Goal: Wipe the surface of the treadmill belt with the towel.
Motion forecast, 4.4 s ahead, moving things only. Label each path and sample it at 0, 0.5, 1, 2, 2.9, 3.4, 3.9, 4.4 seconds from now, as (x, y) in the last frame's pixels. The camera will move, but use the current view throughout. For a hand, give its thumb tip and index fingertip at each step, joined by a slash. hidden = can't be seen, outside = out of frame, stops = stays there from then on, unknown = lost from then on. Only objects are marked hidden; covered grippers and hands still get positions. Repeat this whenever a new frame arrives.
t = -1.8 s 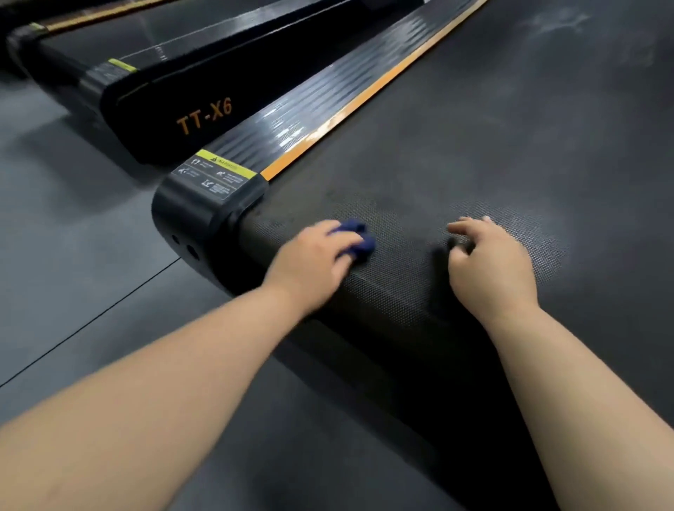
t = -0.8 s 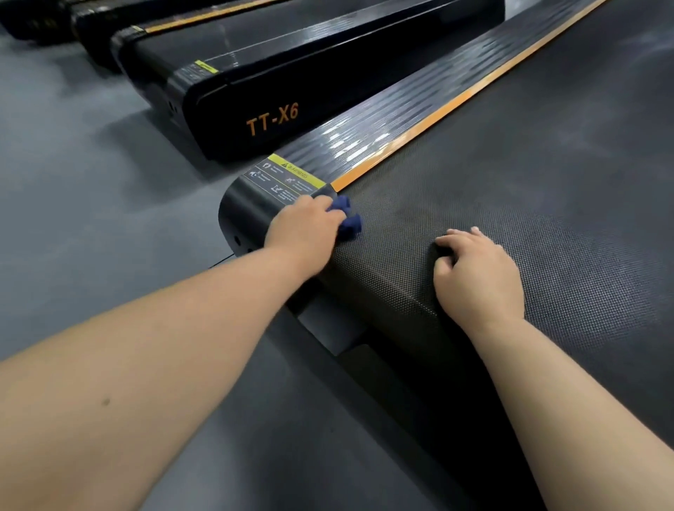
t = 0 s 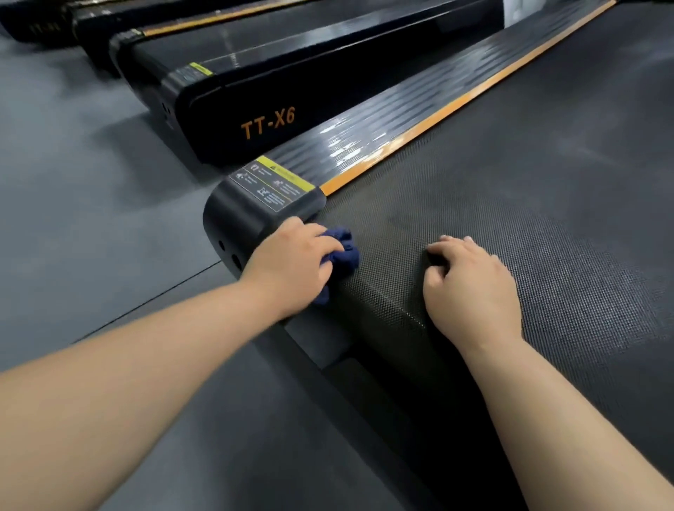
dark blue towel: (337, 258) (377, 245) (362, 232) (371, 183) (336, 210) (311, 232) (359, 249) (372, 231)
left hand: (331, 250)/(341, 239) (370, 246)/(381, 230) (283, 226)/(296, 195) (286, 205)/(308, 183) (276, 208)/(306, 191) (265, 215)/(298, 193) (308, 241)/(325, 229) (304, 235)/(319, 229)
right hand: (439, 265)/(429, 242) (439, 261)/(429, 242) (341, 288)/(355, 225) (367, 189)/(361, 178) (336, 219)/(330, 206) (315, 237)/(313, 225) (359, 274)/(350, 257) (386, 240)/(376, 224)

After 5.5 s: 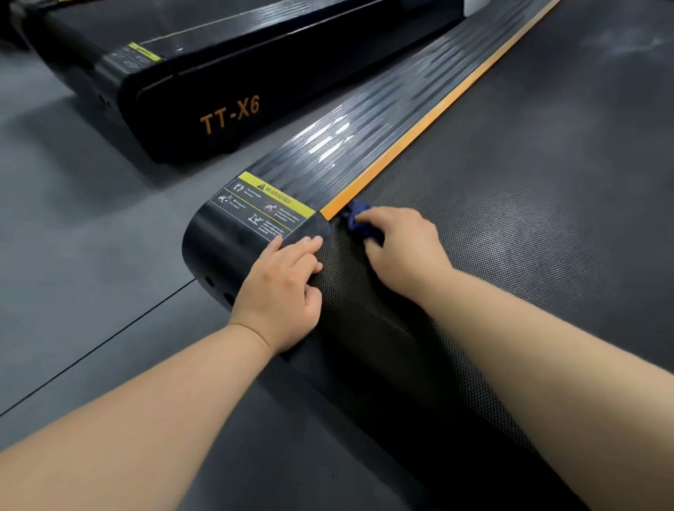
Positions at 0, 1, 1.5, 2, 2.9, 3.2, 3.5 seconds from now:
dark blue towel: (359, 219) (646, 381) outside (615, 440) (597, 482) (271, 365) (323, 338)
left hand: (308, 283)/(315, 282) (660, 372)/(617, 363) (666, 352)/outside (671, 376)/(612, 281) (659, 425)/(635, 453) (277, 361)/(282, 348) (327, 326)/(305, 327)
right hand: (370, 236)/(354, 216) outside/(667, 354) outside outside/(655, 380) (671, 417)/(626, 413) (526, 392)/(504, 384) (468, 348)/(460, 326)

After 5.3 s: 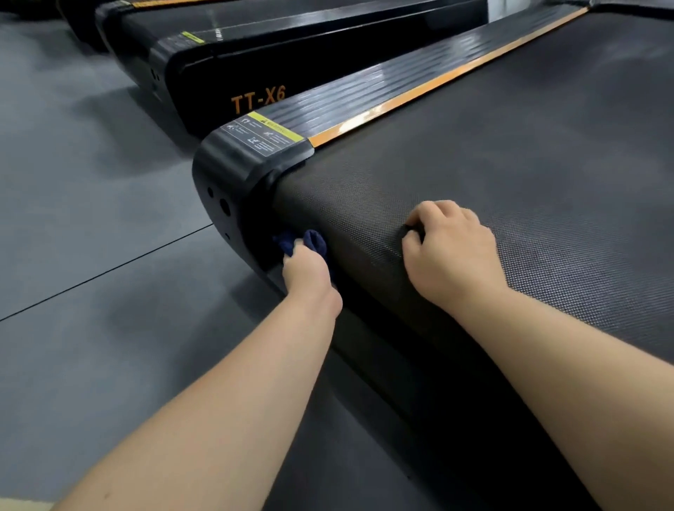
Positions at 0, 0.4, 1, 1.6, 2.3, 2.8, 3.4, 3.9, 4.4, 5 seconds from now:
dark blue towel: (301, 244) (296, 214) (328, 211) (354, 247) (342, 272) (385, 299) (513, 417) (552, 374) (605, 400) outside
left hand: (303, 240)/(306, 243) (299, 207)/(281, 186) (320, 219)/(307, 200) (374, 266)/(354, 239) (361, 286)/(353, 277) (390, 331)/(372, 294) (541, 442)/(506, 393) (572, 452)/(552, 375) (597, 476)/(624, 408) outside
right hand: (412, 226)/(411, 225) (428, 225)/(412, 225) (511, 253)/(492, 251) (508, 252)/(495, 256) (516, 271)/(515, 276) (569, 313)/(544, 303) outside/(638, 369) outside outside outside

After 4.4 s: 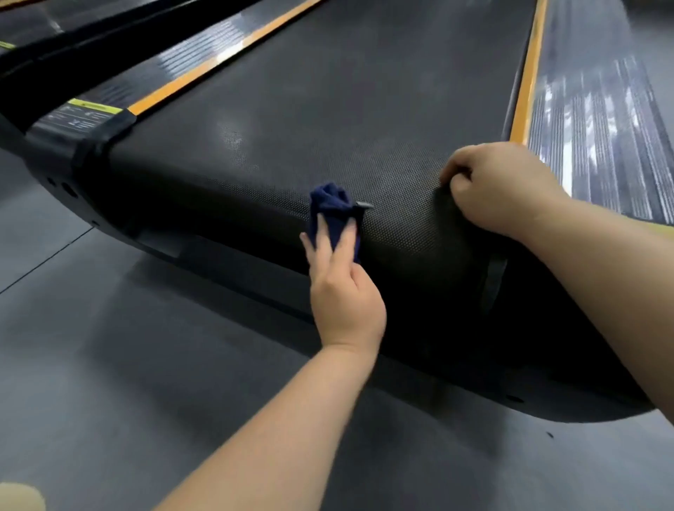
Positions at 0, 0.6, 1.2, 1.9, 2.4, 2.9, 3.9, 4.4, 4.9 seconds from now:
dark blue towel: (335, 216) (406, 237) (459, 153) (429, 186) (417, 327) (392, 307) (322, 211) (452, 251) (408, 209)
left hand: (343, 264)/(349, 218) (403, 291)/(431, 259) (379, 159)/(394, 156) (362, 193)/(375, 181) (361, 197)/(373, 182) (359, 197)/(373, 182) (276, 179)/(294, 165) stops
right hand: (461, 169)/(441, 177) (485, 161)/(454, 173) (467, 136)/(465, 132) (429, 215)/(432, 191) (425, 327)/(439, 339) (400, 299)/(410, 291) (317, 232)/(339, 203) (429, 271)/(459, 245) (399, 221)/(415, 194)

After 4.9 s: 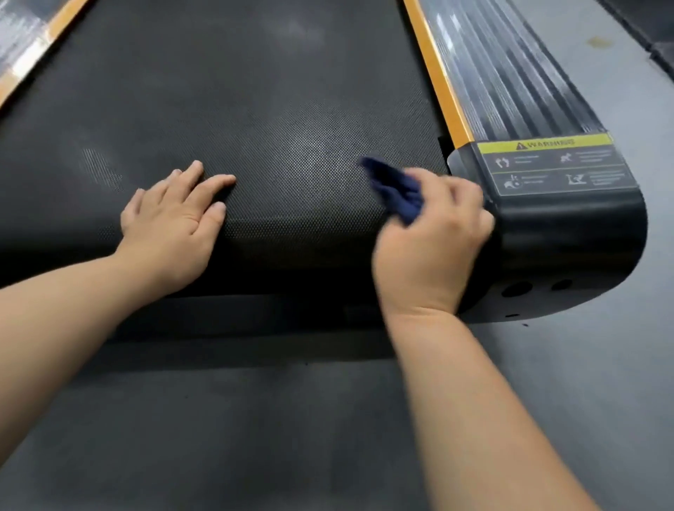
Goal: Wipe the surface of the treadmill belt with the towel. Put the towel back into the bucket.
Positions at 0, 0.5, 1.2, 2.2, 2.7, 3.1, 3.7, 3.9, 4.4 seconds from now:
dark blue towel: (396, 191) (254, 223) (339, 160) outside hidden outside hidden outside outside
left hand: (221, 202)/(231, 174) (221, 198)/(231, 173) (211, 209)/(222, 174) outside unknown
right hand: (393, 206)/(395, 173) (277, 239)/(271, 209) (354, 151)/(352, 139) outside outside unknown

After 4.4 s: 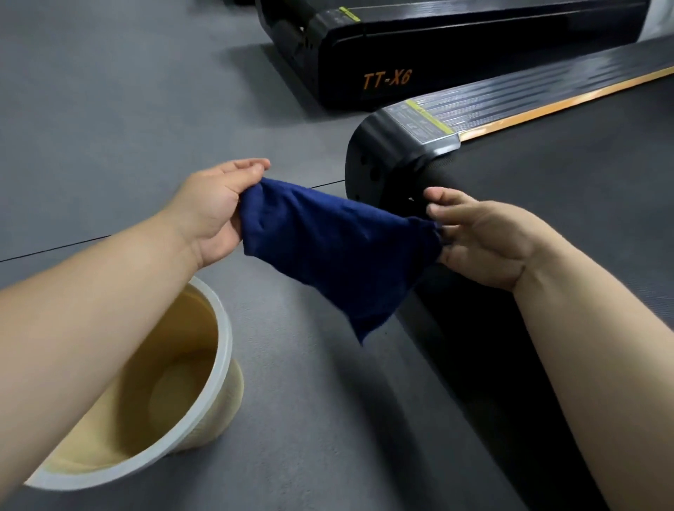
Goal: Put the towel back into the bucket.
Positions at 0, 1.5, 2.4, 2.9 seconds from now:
dark blue towel: (339, 250) (317, 244) (248, 273) (214, 336)
left hand: (262, 167)/(269, 162) (238, 196)/(209, 225) (197, 262)/(230, 260) (195, 306)/(188, 297)
right hand: (423, 211)/(418, 189) (392, 203)/(418, 235) (278, 242)/(243, 206) (239, 320)/(249, 322)

